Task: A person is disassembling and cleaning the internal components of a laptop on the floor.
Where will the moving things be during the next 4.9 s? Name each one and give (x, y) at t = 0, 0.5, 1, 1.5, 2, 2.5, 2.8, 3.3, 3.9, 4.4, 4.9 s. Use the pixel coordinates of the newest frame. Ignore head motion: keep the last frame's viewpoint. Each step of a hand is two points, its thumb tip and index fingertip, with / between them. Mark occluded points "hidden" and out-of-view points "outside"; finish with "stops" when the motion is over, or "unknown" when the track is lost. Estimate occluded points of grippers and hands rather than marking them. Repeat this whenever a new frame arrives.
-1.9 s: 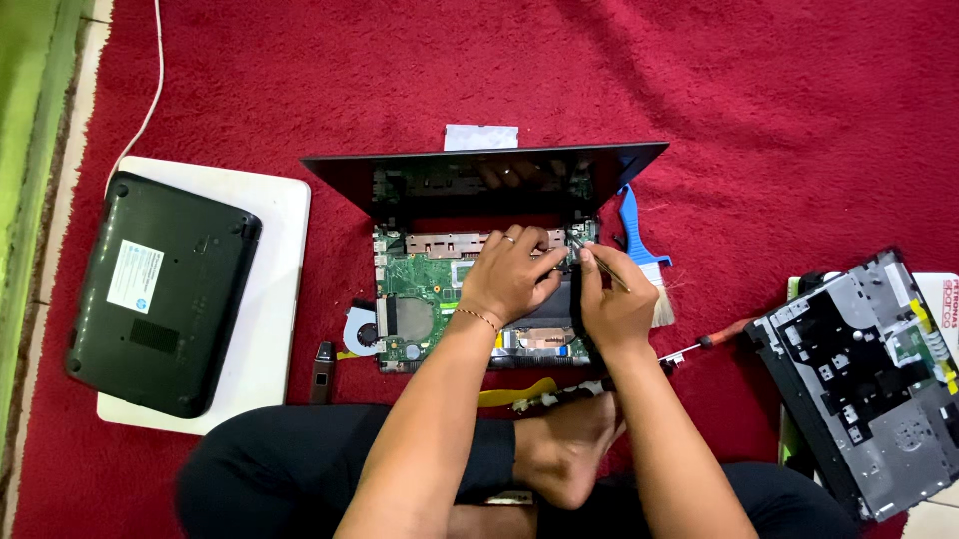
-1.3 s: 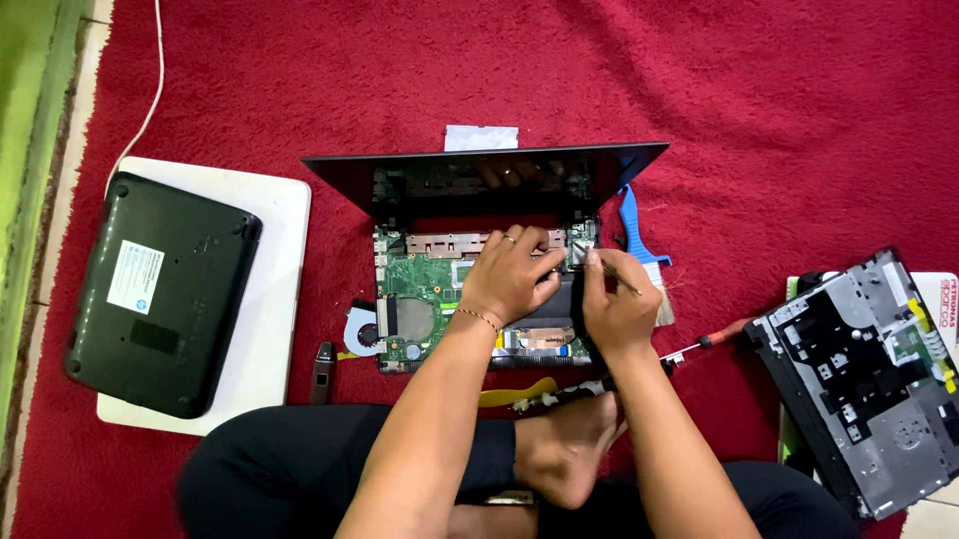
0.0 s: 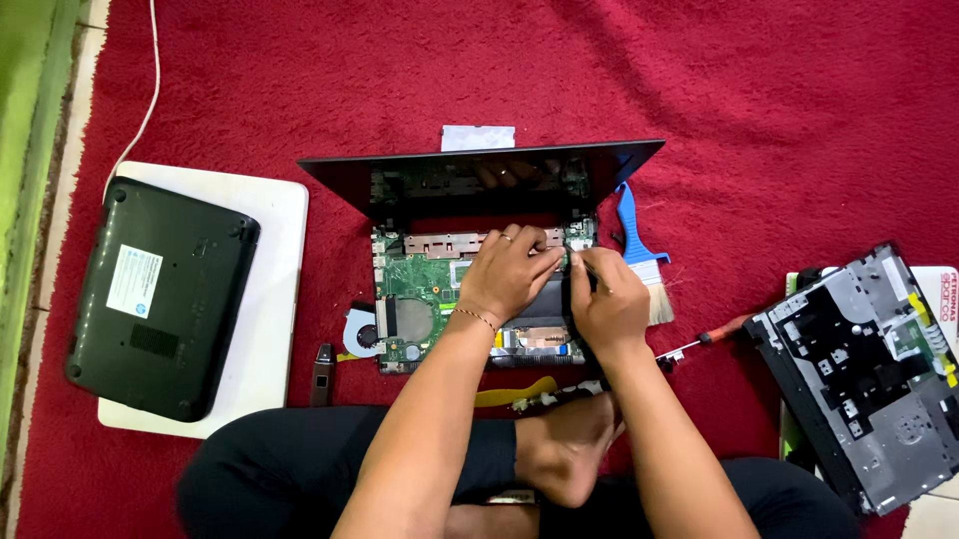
metal tweezers: hidden (617, 278) (619, 273) (606, 266) (606, 264) (597, 265) (603, 261) (604, 260) (604, 260) (629, 262) (633, 259)
right hand: (576, 256)/(575, 257) (587, 255)/(587, 257) (595, 251)/(594, 252) (586, 249)/(589, 248) (582, 246)/(582, 244) (571, 249)/(571, 246) (585, 248)/(584, 249) (585, 245)/(583, 245) (582, 247)/(582, 243) (603, 247)/(598, 252) (608, 242)/(604, 248)

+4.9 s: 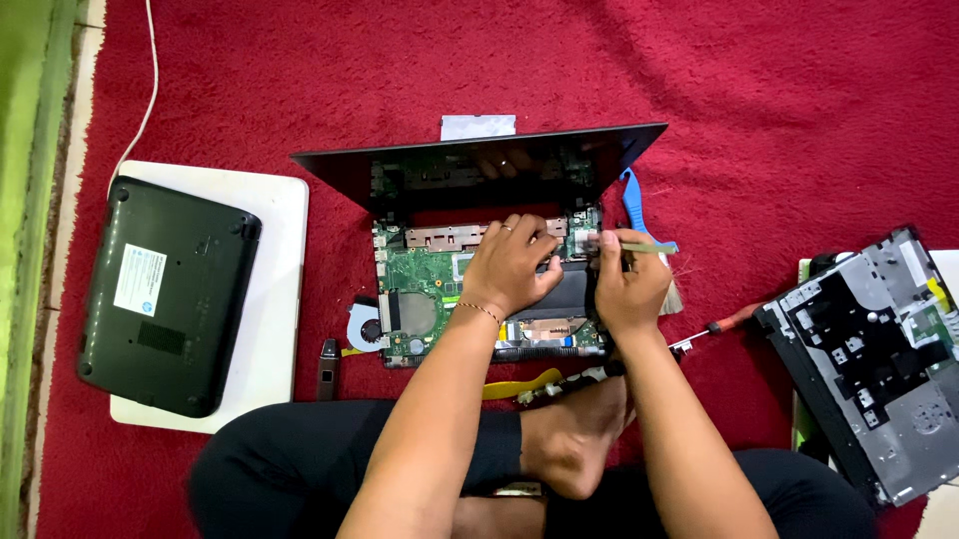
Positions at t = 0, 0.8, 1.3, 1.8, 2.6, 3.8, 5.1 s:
metal tweezers: (638, 247) (533, 270) (538, 262) (667, 285) (614, 313) stops
black and silver precision screwdriver: (566, 385) (566, 385) (566, 385) (566, 385) (571, 395) (539, 325) (575, 317)
left hand: (555, 261)/(551, 248) (497, 241)/(506, 237) (517, 277)/(521, 258) (514, 276)/(518, 260) (489, 293)/(497, 271) (324, 308)/(333, 311) (454, 294)/(459, 297)
right hand: (613, 230)/(609, 237) (560, 271)/(555, 258) (562, 274)/(558, 259) (675, 295)/(694, 283) (581, 408)/(598, 341) (536, 334)/(542, 322) (581, 317)/(600, 311)

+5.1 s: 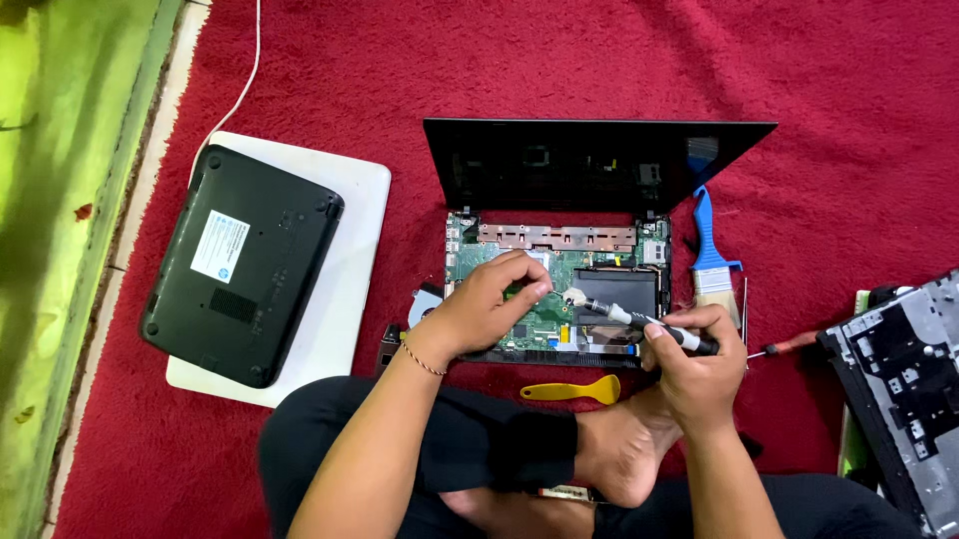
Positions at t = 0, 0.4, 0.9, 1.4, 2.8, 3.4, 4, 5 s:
black and silver precision screwdriver: (644, 323) (653, 324) (684, 297) (678, 295) (652, 297) (647, 294) (650, 292) (663, 281)
left hand: (546, 287)/(547, 290) (548, 293)/(554, 279) (575, 298)/(585, 265) (581, 302)/(589, 276) (579, 291)/(589, 278) (581, 293)/(592, 278) (576, 275)/(585, 271) (582, 263)/(581, 260)
right hand: (657, 323)/(677, 319) (663, 324)/(686, 323) (703, 300)/(722, 301) (691, 300)/(707, 298) (665, 303)/(680, 300) (655, 299)/(668, 299) (658, 297)/(672, 295) (669, 284)/(680, 276)

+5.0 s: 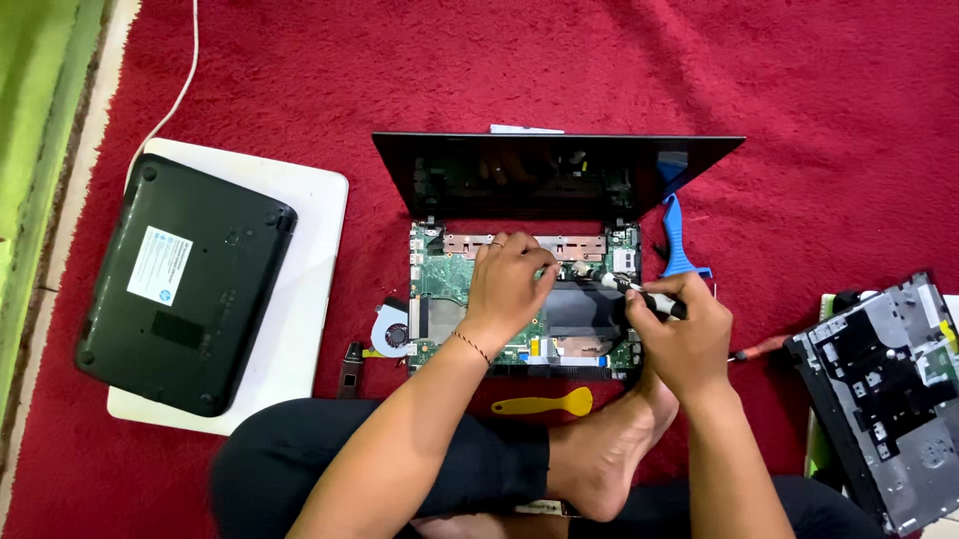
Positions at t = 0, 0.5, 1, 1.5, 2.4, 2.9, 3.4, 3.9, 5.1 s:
black and silver precision screwdriver: (632, 290) (630, 290) (626, 286) (616, 282) (587, 260) (589, 261) (582, 267) (583, 266) (585, 394)
left hand: (551, 272)/(550, 269) (554, 270)/(548, 265) (545, 266)/(551, 263) (542, 276)/(552, 271) (541, 301)/(547, 280) (537, 348)/(540, 300) (544, 312)/(545, 267) (543, 313)/(549, 272) (531, 300)/(543, 265)
right hand: (638, 294)/(649, 286) (632, 294)/(643, 286) (625, 292)/(639, 282) (611, 289)/(621, 278) (584, 247)/(616, 242) (580, 266)/(600, 239) (586, 253)/(617, 246) (587, 262)/(613, 243) (590, 408)/(590, 387)

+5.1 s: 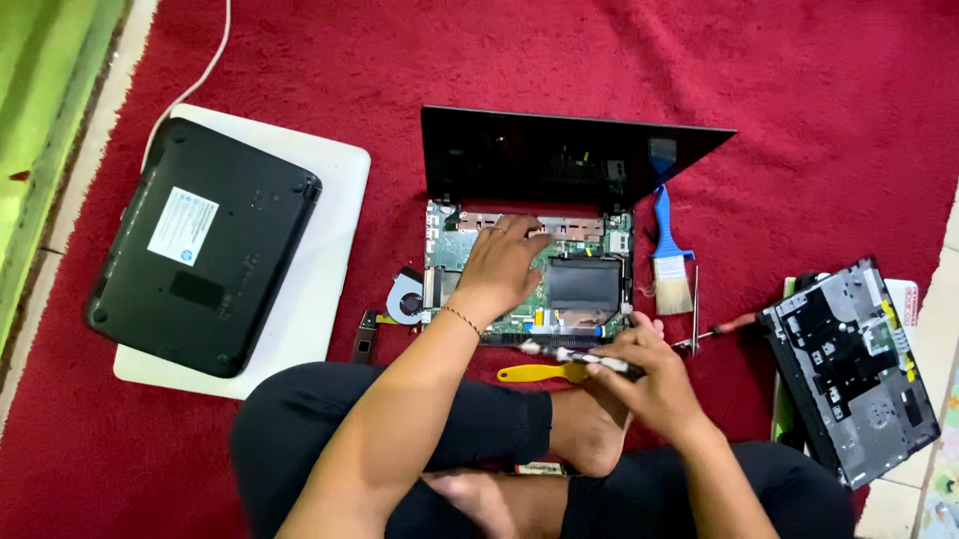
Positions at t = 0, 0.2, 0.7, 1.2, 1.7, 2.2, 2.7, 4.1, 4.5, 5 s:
black and silver precision screwdriver: (584, 358) (563, 359) stops
right hand: (589, 370)/(589, 350) (573, 367)/(571, 350) (572, 271)/(573, 251) (574, 263)/(574, 255) (573, 260)/(568, 253) (579, 260)/(580, 259) stops

